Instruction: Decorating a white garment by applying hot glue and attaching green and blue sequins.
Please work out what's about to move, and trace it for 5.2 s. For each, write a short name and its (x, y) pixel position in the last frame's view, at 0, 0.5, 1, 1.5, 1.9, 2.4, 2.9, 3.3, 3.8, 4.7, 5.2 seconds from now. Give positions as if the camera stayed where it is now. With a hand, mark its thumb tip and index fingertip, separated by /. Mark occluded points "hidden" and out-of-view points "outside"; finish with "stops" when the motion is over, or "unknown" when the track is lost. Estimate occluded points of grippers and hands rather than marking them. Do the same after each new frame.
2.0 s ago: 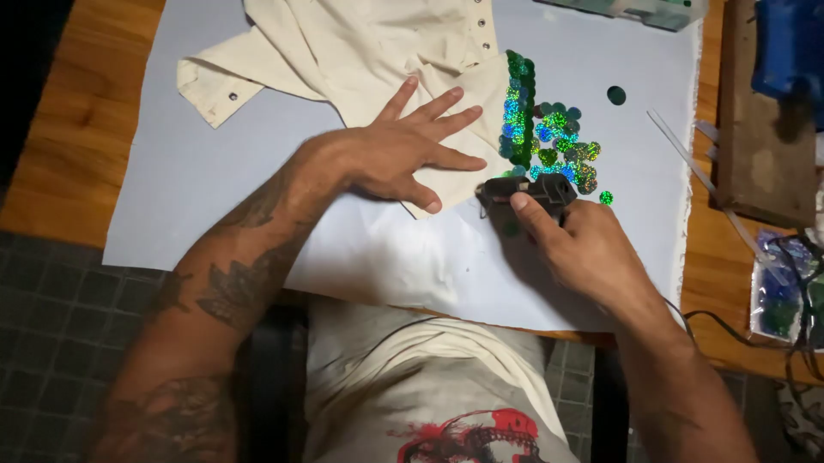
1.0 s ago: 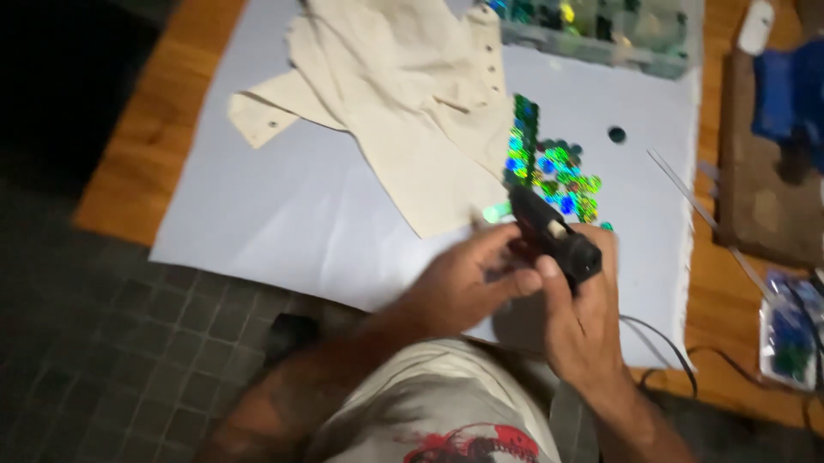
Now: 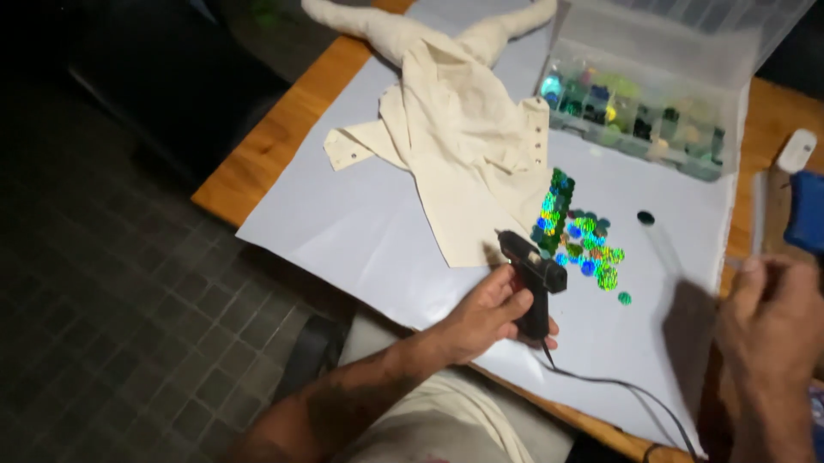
black hot glue gun: (534, 273) (535, 275) (535, 282) (537, 285) (542, 288) (546, 292) (550, 295) (551, 291) (556, 284) (551, 273) (552, 273)
long translucent glue stick: (734, 264) (795, 359) (809, 387) (703, 422) (725, 436) (724, 402) (723, 393) (722, 397) (709, 368) (683, 309) (685, 324)
left hand: (530, 294)/(541, 280) (533, 294)/(544, 272) (523, 297)/(545, 284) (528, 303)/(547, 294) (539, 312)/(546, 289) (549, 324)/(545, 298) (569, 331)/(541, 320) (559, 320)/(552, 309) (562, 312)/(562, 306) (555, 294)/(564, 291) (552, 294)/(564, 295)
right hand: (756, 265)/(764, 263) outside/(822, 360) (743, 353)/(739, 341) (611, 323)/(608, 313) (612, 319)/(613, 318) (608, 322)/(623, 323) (609, 316)/(620, 316) (604, 314)/(616, 314) (619, 305)/(630, 306) (587, 265)/(597, 267) (583, 265)/(590, 265)

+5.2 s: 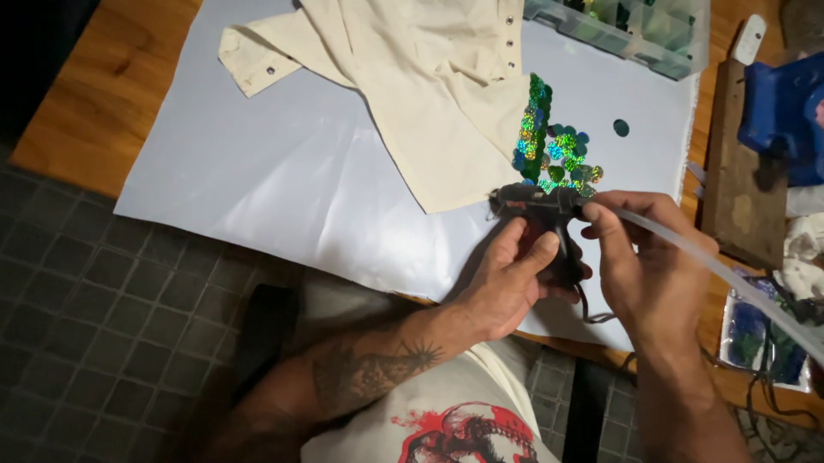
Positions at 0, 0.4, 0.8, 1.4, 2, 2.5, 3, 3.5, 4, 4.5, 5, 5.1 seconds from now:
black hot glue gun: (547, 211) (535, 211) (528, 212) (518, 213) (511, 214) (503, 213) (494, 212) (500, 212) (530, 211) (545, 205) stops
long translucent glue stick: (715, 266) (705, 257) (701, 260) (689, 257) (685, 253) (677, 245) (663, 241) (666, 243) (701, 244) (717, 238) (715, 243) (715, 245)
left hand: (552, 237)/(558, 232) (546, 237)/(546, 231) (537, 239)/(540, 233) (529, 241)/(532, 234) (524, 241)/(526, 236) (518, 240)/(521, 233) (508, 238)/(514, 229) (515, 241)/(516, 233) (543, 237)/(543, 229) (559, 230)/(558, 225) (556, 230)/(556, 227) (552, 233)/(559, 222)
right hand: (593, 203)/(598, 202) (583, 202)/(591, 202) (573, 204)/(579, 202) (562, 205)/(571, 204) (554, 204)/(562, 204) (545, 200)/(553, 199) (534, 200)/(544, 196) (542, 201)/(550, 198) (577, 195)/(584, 197) (593, 189)/(600, 192) stops

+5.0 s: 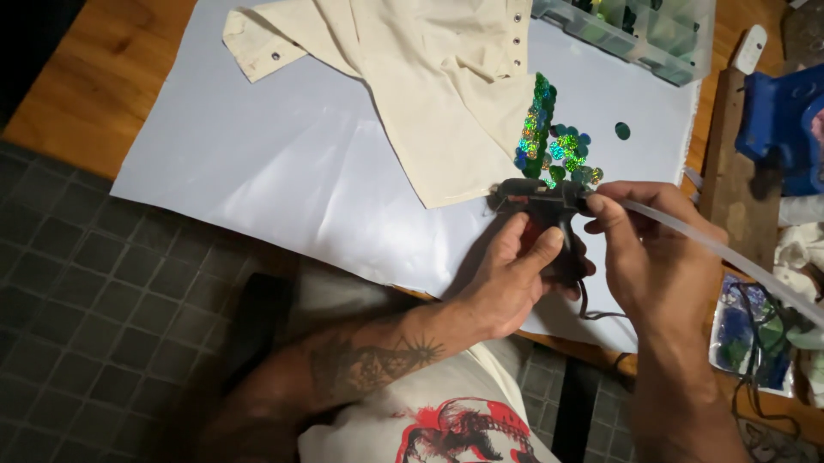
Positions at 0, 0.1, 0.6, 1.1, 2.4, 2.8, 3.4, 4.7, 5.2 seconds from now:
black hot glue gun: (547, 206) (547, 206) (489, 211) (478, 211) (477, 212) (480, 212) (527, 211) (684, 208) (684, 208)
long translucent glue stick: (717, 250) (718, 252) (669, 249) (657, 245) (654, 245) (656, 246) (698, 242) (734, 240) (734, 240)
left hand: (559, 231)/(558, 228) (555, 234)/(561, 223) (501, 241)/(508, 224) (493, 238)/(501, 221) (490, 241)/(498, 222) (495, 241)/(502, 221) (541, 244)/(539, 234) (489, 236)/(503, 236) (497, 234)/(506, 232)
right hand: (595, 194)/(601, 194) (596, 196)/(601, 196) (533, 198)/(538, 198) (518, 198)/(525, 192) (516, 200)/(524, 196) (522, 200)/(528, 198) (586, 200)/(593, 200) (678, 336)/(692, 301) (549, 235)/(550, 213)

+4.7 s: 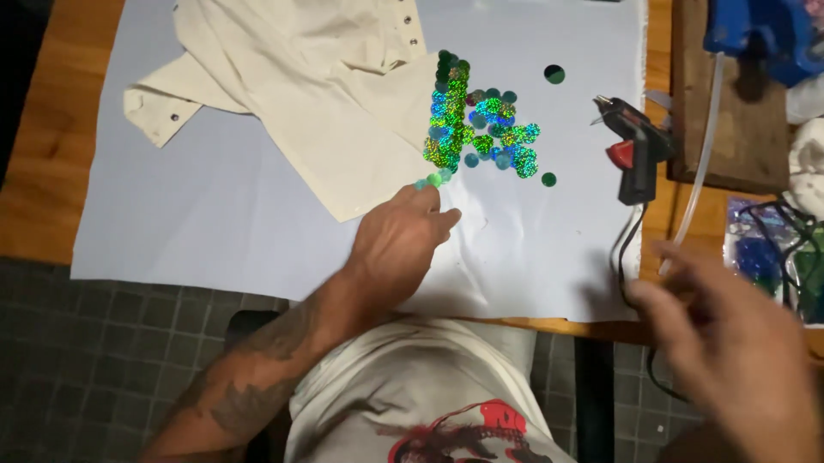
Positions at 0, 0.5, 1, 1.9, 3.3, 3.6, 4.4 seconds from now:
green holographic sequin: hidden hidden hidden (402, 171) hidden (428, 191) (413, 197)
left hand: (426, 232)/(442, 227) (436, 227)/(443, 223) (442, 225)/(439, 226) (370, 170)/(382, 168) (370, 188)/(391, 196) (404, 192)/(400, 186) (397, 178)/(394, 181)
right hand: (635, 295)/(651, 250) (477, 217)/(474, 193) (473, 167)/(475, 164) (411, 179)/(412, 173) (420, 198)/(421, 214) (426, 191)/(424, 199) (406, 211)/(414, 208)

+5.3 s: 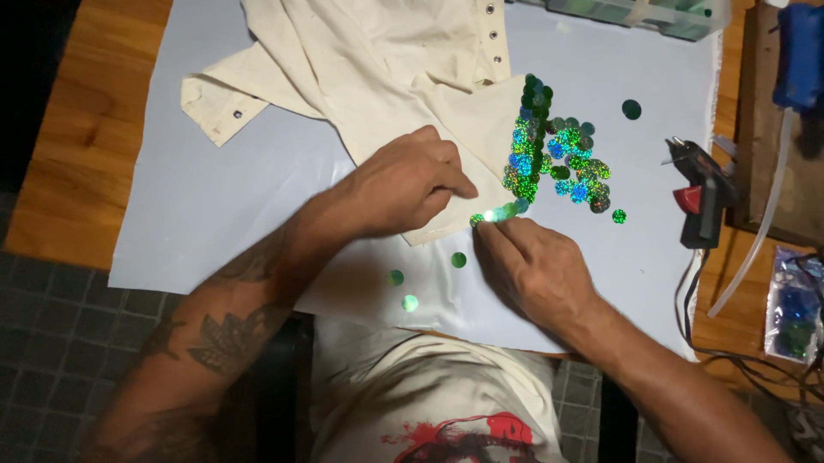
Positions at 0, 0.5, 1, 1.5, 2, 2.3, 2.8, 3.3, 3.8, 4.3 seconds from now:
green round sequin: (409, 304) (409, 304) (409, 304) (409, 304) (409, 304) (404, 307) (436, 264) (468, 222) stops
left hand: (448, 189)/(466, 200) (441, 183)/(459, 191) (442, 184)/(456, 188) (444, 186)/(456, 190) (441, 180)/(461, 190) (444, 188)/(454, 191) stops
right hand: (490, 241)/(488, 230) (502, 235)/(489, 226) (497, 241)/(477, 223) (467, 264)/(463, 245) (402, 315)/(403, 289) (395, 330)/(398, 300) (462, 259)/(468, 256) (459, 230)/(466, 229) stops

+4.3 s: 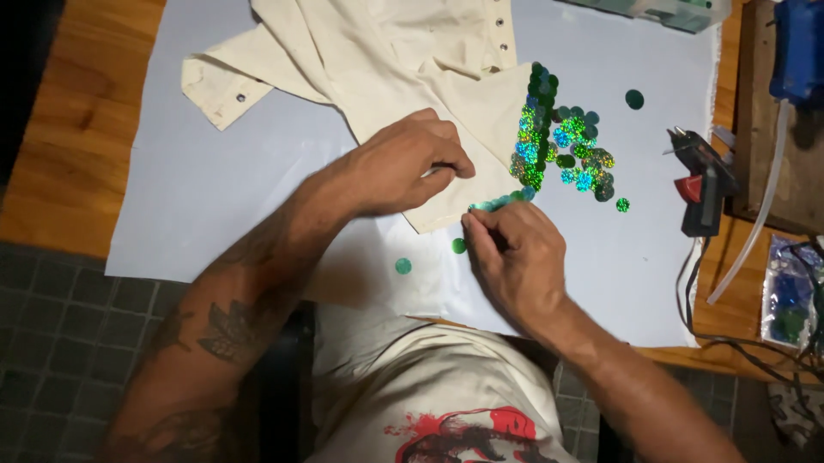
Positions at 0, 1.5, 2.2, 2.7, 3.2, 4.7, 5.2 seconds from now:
teal round sequin: (403, 266) (403, 266) (475, 212) (465, 213) stops
blue-green round sequin: (522, 256) (522, 256) hidden hidden hidden (519, 267) (491, 305)
left hand: (451, 175)/(459, 179) (447, 174)/(458, 181) (449, 177)/(458, 180) (446, 174)/(456, 181) (446, 173)/(458, 179) (447, 176)/(460, 180) (470, 170)/(486, 176)
right hand: (469, 216)/(478, 220) (401, 316)/(401, 273) (480, 228)/(479, 215) (466, 218)/(468, 218) (481, 238)/(474, 223) (511, 300)/(518, 267) (495, 321)/(495, 310)

